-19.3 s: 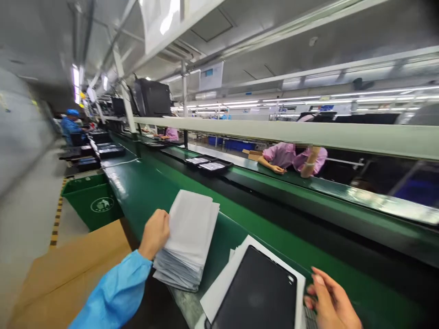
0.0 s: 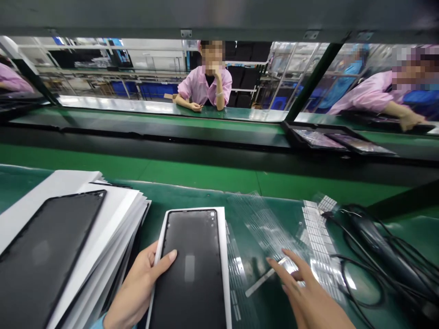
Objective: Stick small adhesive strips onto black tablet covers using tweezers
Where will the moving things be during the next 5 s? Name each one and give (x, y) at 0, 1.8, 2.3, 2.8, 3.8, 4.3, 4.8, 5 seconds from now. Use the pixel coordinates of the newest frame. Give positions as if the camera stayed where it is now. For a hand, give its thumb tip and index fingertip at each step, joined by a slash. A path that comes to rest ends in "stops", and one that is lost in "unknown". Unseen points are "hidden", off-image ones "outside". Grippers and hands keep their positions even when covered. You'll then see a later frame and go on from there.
black tablet cover with white sheets: (191, 270) (229, 219) (222, 221) (221, 220) (231, 221) (231, 221) (214, 222) (212, 221)
metal tweezers: (266, 277) hidden hidden (276, 303) (279, 308) stops
left hand: (183, 253)/(183, 241) (211, 241)/(211, 243) (210, 241)/(208, 249) (212, 243)/(209, 246) (210, 245)/(208, 256) (211, 246)/(214, 248) (212, 245)/(211, 252) (210, 244)/(215, 242)

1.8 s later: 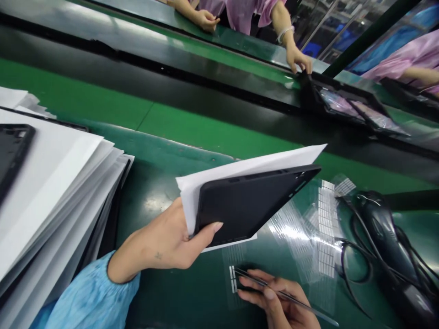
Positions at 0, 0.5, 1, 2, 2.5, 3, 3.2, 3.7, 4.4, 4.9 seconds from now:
black tablet cover with white sheets: (247, 199) (234, 198) (236, 199) (255, 203) (253, 204) (226, 201) (223, 198) (229, 203) (236, 207) (245, 207)
metal tweezers: hidden hidden (285, 291) (287, 295) (288, 294) (286, 290) (288, 291) (285, 286) (284, 282) (274, 317)
left hand: (219, 226)/(217, 226) (219, 225)/(213, 231) (221, 228)/(215, 230) (219, 233)/(214, 246) (220, 233)/(223, 235) (221, 232)/(220, 241) (218, 230)/(225, 227) (219, 235)/(225, 237) (221, 238)/(211, 251) (223, 238)/(226, 234)

